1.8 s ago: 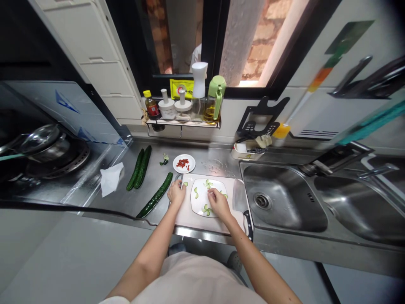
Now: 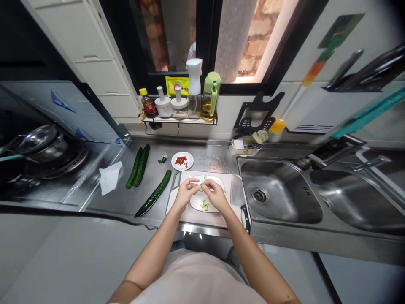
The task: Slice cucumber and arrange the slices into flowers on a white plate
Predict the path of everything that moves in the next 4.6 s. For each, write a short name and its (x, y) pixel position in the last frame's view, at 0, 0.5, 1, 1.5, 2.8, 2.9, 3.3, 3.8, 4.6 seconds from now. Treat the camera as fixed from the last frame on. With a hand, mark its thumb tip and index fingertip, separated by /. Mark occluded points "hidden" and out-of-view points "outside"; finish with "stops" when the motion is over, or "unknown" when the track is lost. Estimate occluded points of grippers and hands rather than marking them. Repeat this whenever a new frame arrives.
left hand: (201, 184)/(198, 181) (200, 184)/(203, 182) (201, 187)/(200, 179) (201, 186)/(199, 180) (193, 189)/(193, 187) stops

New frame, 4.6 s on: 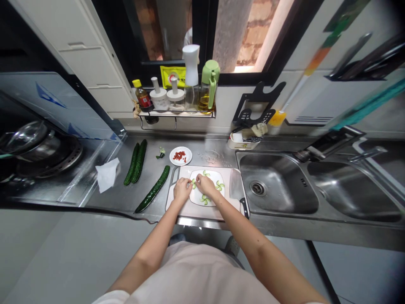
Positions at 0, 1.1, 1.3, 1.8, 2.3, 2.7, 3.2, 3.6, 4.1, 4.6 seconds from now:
left hand: (191, 184)/(191, 183) (190, 184)/(191, 182) (190, 184)/(191, 182) (189, 185)/(191, 182) (189, 186)/(196, 183) (189, 186)/(196, 183) (187, 187)/(193, 183) (181, 185)/(186, 181) (178, 183)/(182, 180) (178, 164)/(179, 162)
right hand: (197, 182)/(197, 180) (199, 181)/(198, 181) (199, 182)/(198, 181) (204, 181)/(202, 180) (205, 189)/(203, 188) (201, 188)/(198, 182) (200, 188)/(198, 184) (207, 187)/(205, 182) (220, 197)/(216, 196) (219, 194)/(216, 194)

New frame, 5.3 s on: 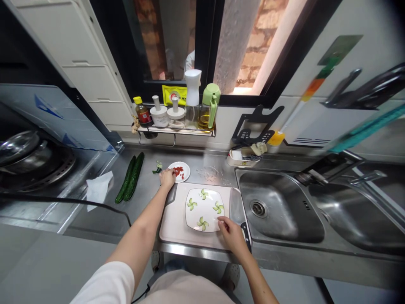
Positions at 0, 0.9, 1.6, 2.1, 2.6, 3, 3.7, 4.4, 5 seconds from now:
small red chili piece: hidden hidden (176, 172) (173, 174) (169, 173) (186, 172) (201, 180) (197, 185) (203, 192)
left hand: (174, 173)/(176, 172) (175, 173)/(176, 172) (177, 172)/(177, 170) (171, 176)/(174, 175) (170, 173)/(170, 171) (187, 174)/(185, 171) (202, 184)/(201, 176) (197, 188)/(197, 184) (200, 191)/(201, 190)
right hand: (220, 221)/(216, 220) (217, 216)/(214, 215) (215, 212)/(212, 212) (216, 213)/(213, 213) (214, 211)/(212, 210) (210, 190)/(208, 190) (204, 182)/(203, 183) (207, 189)/(206, 191) (206, 193)/(205, 194)

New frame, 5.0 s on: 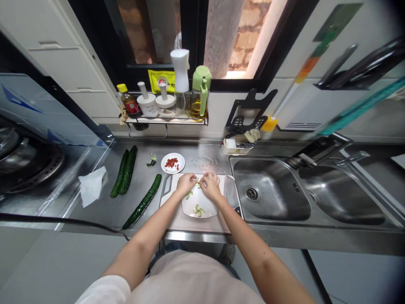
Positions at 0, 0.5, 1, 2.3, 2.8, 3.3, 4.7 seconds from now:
left hand: (196, 181)/(196, 179) (196, 181)/(197, 179) (197, 181)/(198, 180) (196, 181)/(198, 180) (186, 176)/(186, 175) (170, 166)/(172, 164) (173, 165)/(175, 165)
right hand: (201, 182)/(200, 183) (201, 182)/(200, 183) (201, 182)/(200, 184) (201, 181)/(201, 182) (210, 186)/(208, 188) (213, 193)/(212, 194) (215, 196)/(214, 197)

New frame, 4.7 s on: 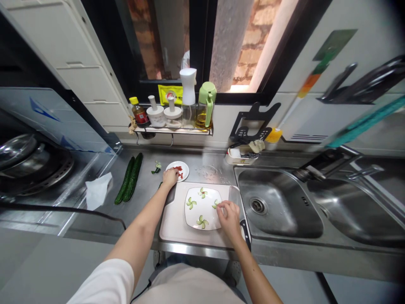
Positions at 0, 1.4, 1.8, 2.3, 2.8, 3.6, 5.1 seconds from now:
small red chili piece: (177, 172) (184, 172) (196, 182) (202, 187) (201, 187) (212, 206) (214, 206)
left hand: (177, 174)/(179, 174) (185, 170)/(186, 171) (197, 182)/(196, 181) (203, 187)/(201, 186) (203, 189)/(203, 187) (209, 208)/(212, 207) (211, 210)/(217, 207)
right hand: (219, 207)/(218, 208) (211, 204)/(209, 206) (205, 190)/(203, 192) (204, 188)/(204, 189) (210, 190)/(210, 193) (219, 203)/(219, 205) (218, 204)/(218, 206)

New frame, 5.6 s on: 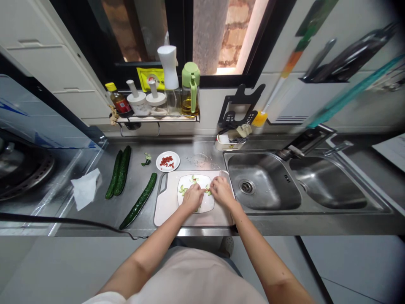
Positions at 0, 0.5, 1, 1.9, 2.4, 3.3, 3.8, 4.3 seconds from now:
small red chili piece: hidden hidden hidden hidden hidden (166, 162) (170, 163) (181, 170)
left hand: (203, 193)/(207, 191) (204, 193)/(208, 192) (202, 193)/(206, 190) (164, 167)/(165, 164) (164, 162)/(166, 160) (166, 165)/(167, 164) (174, 163)/(169, 163) (184, 172)/(180, 170)
right hand: (211, 187)/(210, 187) (211, 187)/(210, 188) (211, 185)/(211, 186) (207, 192)/(206, 194) (207, 193)/(206, 195) (208, 195)/(206, 196) (206, 194)/(205, 196) (202, 186)/(200, 188)

